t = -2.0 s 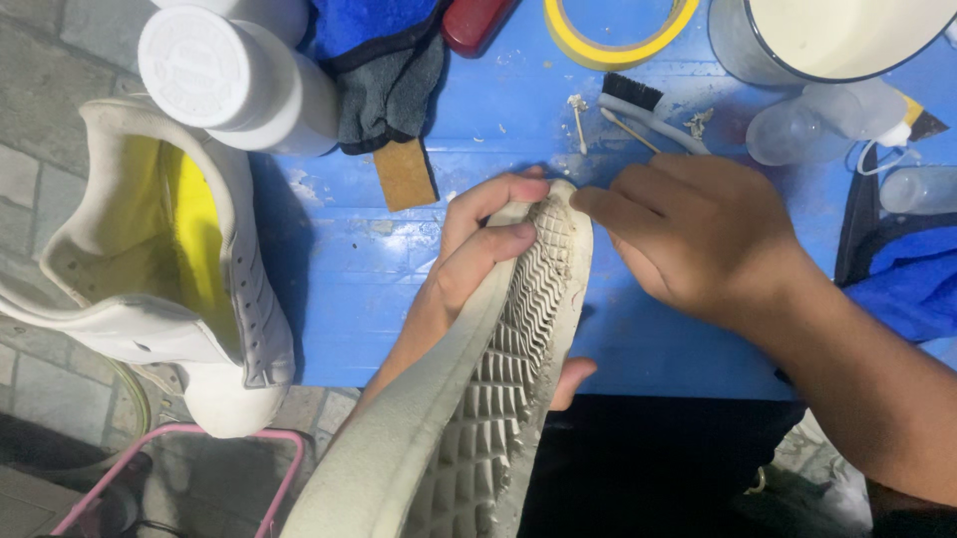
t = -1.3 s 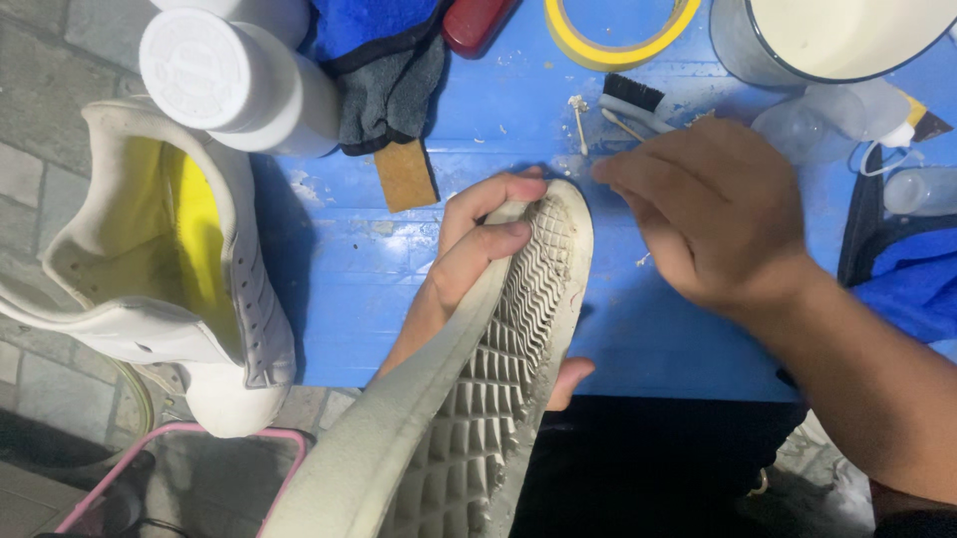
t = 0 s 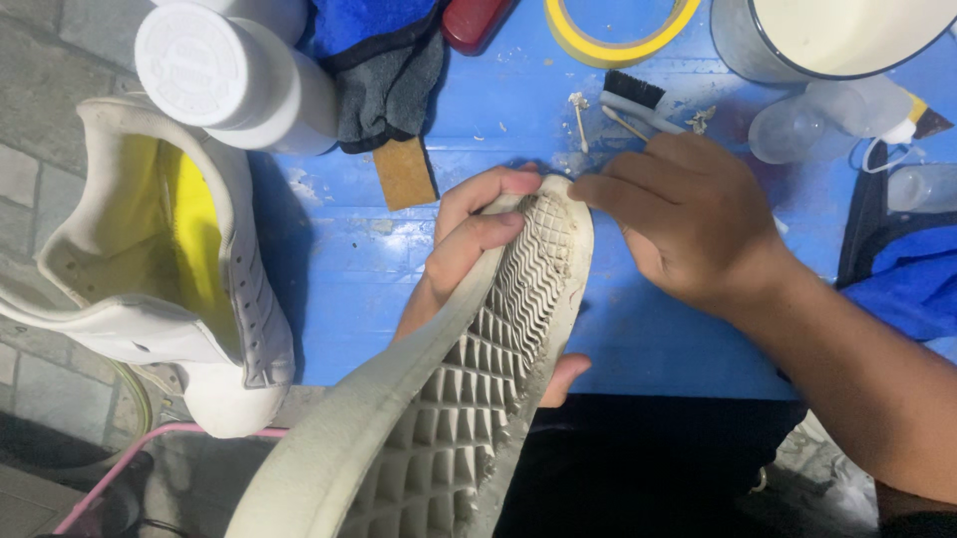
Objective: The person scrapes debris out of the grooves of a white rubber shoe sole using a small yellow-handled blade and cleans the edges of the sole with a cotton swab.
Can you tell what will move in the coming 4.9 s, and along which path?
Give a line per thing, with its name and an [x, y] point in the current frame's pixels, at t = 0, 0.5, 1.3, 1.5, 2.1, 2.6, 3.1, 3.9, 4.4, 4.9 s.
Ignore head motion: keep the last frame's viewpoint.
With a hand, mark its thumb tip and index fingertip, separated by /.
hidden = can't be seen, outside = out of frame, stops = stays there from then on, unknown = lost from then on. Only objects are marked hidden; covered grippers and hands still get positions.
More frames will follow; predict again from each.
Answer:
white rubber shoe sole: [446, 381] [457, 381] [444, 381] [434, 375] [430, 372] [369, 368] [387, 145] [329, 140] [318, 124] [403, 87]
left hand: [605, 375]/[514, 229] [607, 371]/[519, 230] [606, 372]/[519, 225] [605, 370]/[517, 227] [604, 369]/[511, 229] [575, 367]/[497, 211] [531, 281]/[483, 96] [527, 307]/[494, 88] [493, 312]/[504, 49] [510, 259]/outside
right hand: [608, 201]/[578, 191] [636, 186]/[616, 169] [616, 212]/[586, 196] [620, 202]/[580, 190] [612, 206]/[589, 192] [620, 206]/[585, 193] [606, 197]/[587, 183] [607, 206]/[589, 181] [610, 201]/[583, 182] [624, 196]/[597, 176]

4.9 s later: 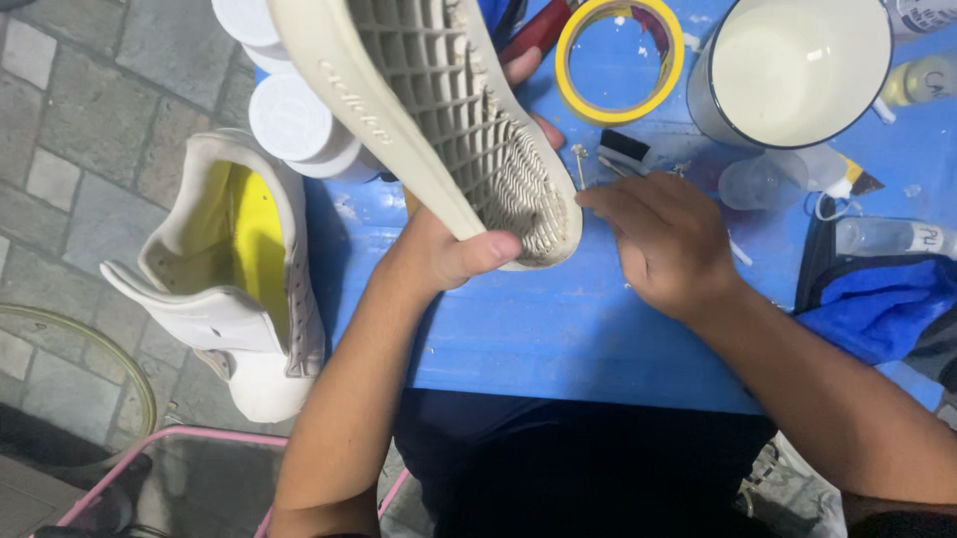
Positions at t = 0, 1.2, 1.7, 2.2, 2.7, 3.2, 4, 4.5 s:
white rubber shoe sole: [441, 120] [414, 120] [419, 129] [410, 141] [421, 146] [423, 246] [397, 139] [393, 140]
small yellow-handled blade: hidden hidden hidden [583, 212] [601, 196] [620, 180] [596, 212] hidden
left hand: [517, 247]/[511, 60] [517, 277]/[507, 82] [517, 278]/[508, 89] [514, 286]/[505, 87] [524, 291]/[501, 96] [541, 291]/[526, 134] [492, 250]/[495, 136] [505, 268]/[494, 139]
right hand: [609, 216]/[586, 198] [595, 219]/[572, 197] [610, 198]/[592, 174] [595, 221]/[577, 190] [623, 179]/[616, 159] [612, 196]/[608, 145] [605, 222]/[596, 200] [598, 232]/[580, 202]

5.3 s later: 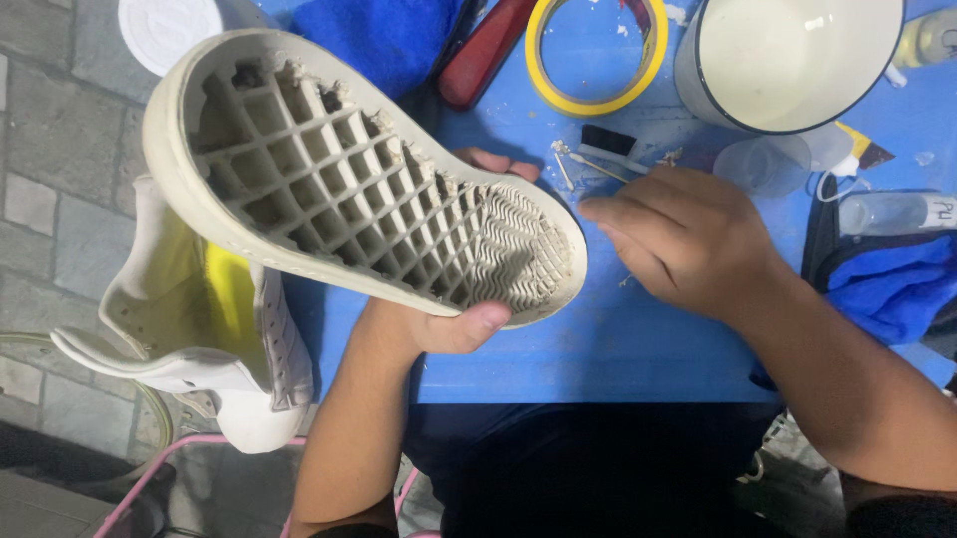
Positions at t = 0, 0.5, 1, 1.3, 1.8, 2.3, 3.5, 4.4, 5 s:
white rubber shoe sole: [374, 191] [371, 179] [371, 181] [368, 186] [355, 236] [459, 371] [502, 361] [465, 359] [454, 371]
small yellow-handled blade: hidden hidden hidden hidden [602, 220] [622, 247] [602, 232] [679, 288] [507, 271]
left hand: [507, 317]/[483, 173] [512, 310]/[481, 168] [508, 305]/[479, 169] [511, 311]/[480, 169] [514, 329]/[467, 176] [524, 415]/[445, 261] [479, 330]/[520, 249] [430, 336]/[417, 194] [425, 322]/[421, 204]
right hand: [610, 230]/[593, 207] [597, 242]/[584, 218] [609, 242]/[580, 219] [609, 221]/[589, 198] [605, 225]/[595, 206] [587, 266]/[577, 250] [556, 243]/[583, 252] [678, 298]/[672, 277] [517, 284]/[510, 265]

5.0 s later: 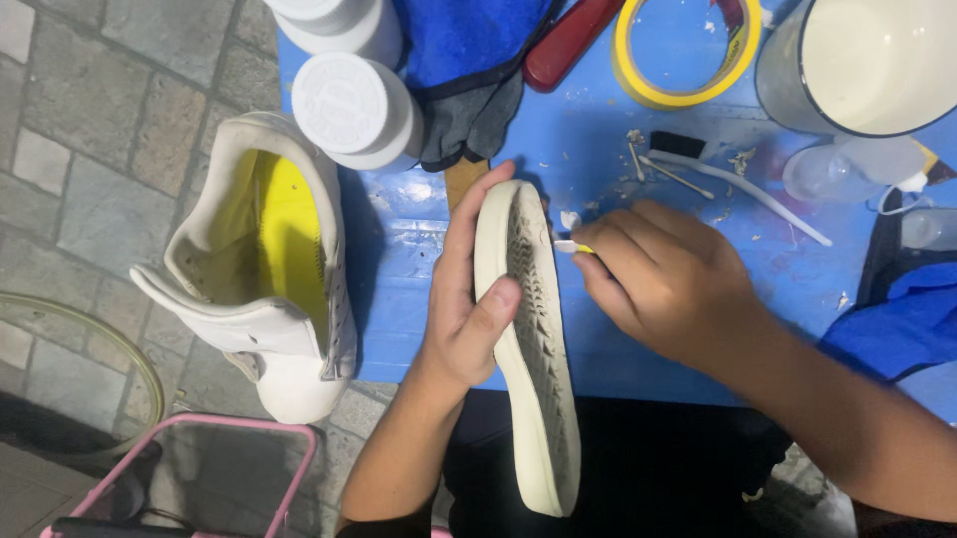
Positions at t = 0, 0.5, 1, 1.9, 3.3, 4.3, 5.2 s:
small yellow-handled blade: [579, 248] [556, 239] [562, 237] hidden [543, 236] [543, 227] [555, 227]
left hand: [512, 285]/[499, 173] [513, 283]/[493, 177] [514, 281]/[497, 174] [513, 279]/[496, 173] [514, 274]/[491, 173] [518, 271]/[492, 168] [523, 267]/[498, 170]
right hand: [585, 263]/[585, 241] [570, 250]/[556, 225] [570, 243]/[561, 221] [566, 243]/[529, 224] [571, 238]/[542, 217] [570, 238]/[543, 215] [576, 235]/[552, 212]

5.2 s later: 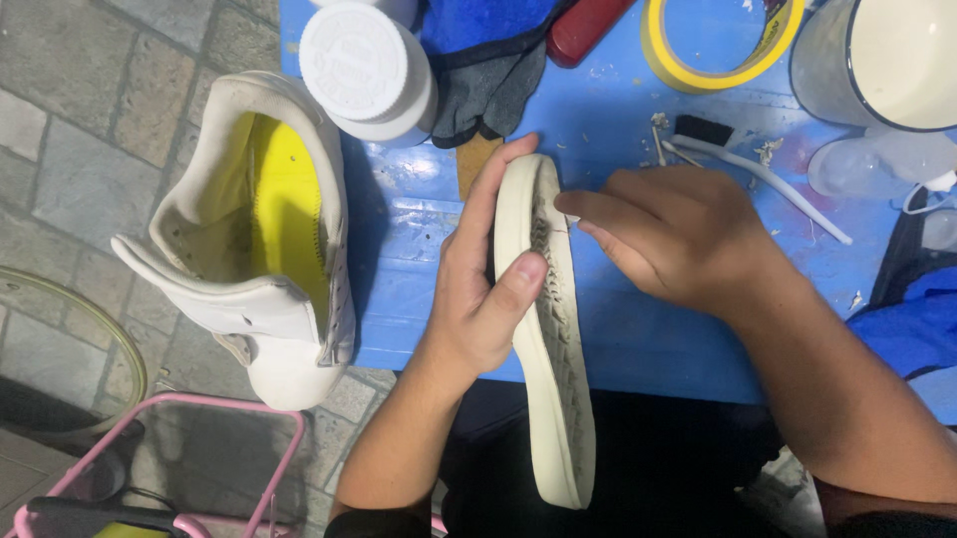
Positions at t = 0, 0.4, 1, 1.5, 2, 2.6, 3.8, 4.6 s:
white rubber shoe sole: [546, 326] [544, 325] [547, 327] [540, 328] [540, 337] [548, 350] stops
small yellow-handled blade: [571, 218] [569, 216] [566, 212] [564, 209] [607, 205] hidden hidden [598, 205]
left hand: [543, 261]/[517, 154] [543, 262]/[517, 153] [546, 260]/[522, 153] [537, 257]/[518, 150] [536, 259]/[526, 153] [540, 267]/[541, 154] [549, 251]/[563, 145] [548, 251]/[553, 138]
right hand: [592, 228]/[570, 202] [588, 219]/[564, 203] [584, 212]/[557, 191] [584, 222]/[564, 190] [599, 229]/[564, 206] [592, 207]/[568, 189] [613, 229]/[579, 208] [605, 212]/[598, 191]

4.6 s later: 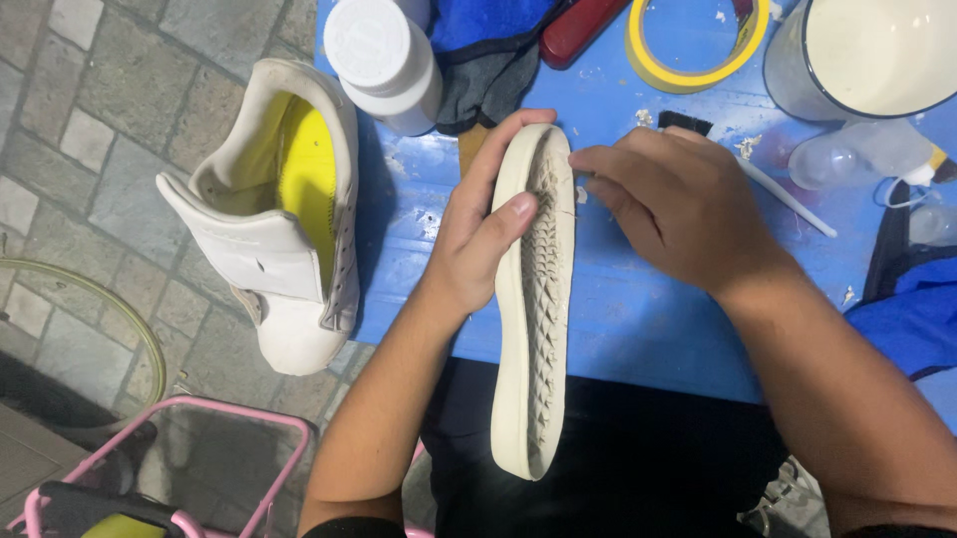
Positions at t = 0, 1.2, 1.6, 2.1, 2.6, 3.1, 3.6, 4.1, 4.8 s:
small yellow-handled blade: [585, 176] [612, 204] [609, 195] [570, 188] [572, 196] hidden hidden hidden hidden
left hand: [533, 204]/[544, 116] [530, 211]/[526, 125] [527, 210]/[532, 127] stops
right hand: [592, 184]/[583, 163] [576, 195]/[577, 182] [581, 191]/[575, 181] [602, 179]/[581, 183] [589, 205]/[586, 186] [587, 209]/[558, 179] [597, 192]/[562, 174] [603, 161]/[581, 149] [594, 190]/[564, 167]

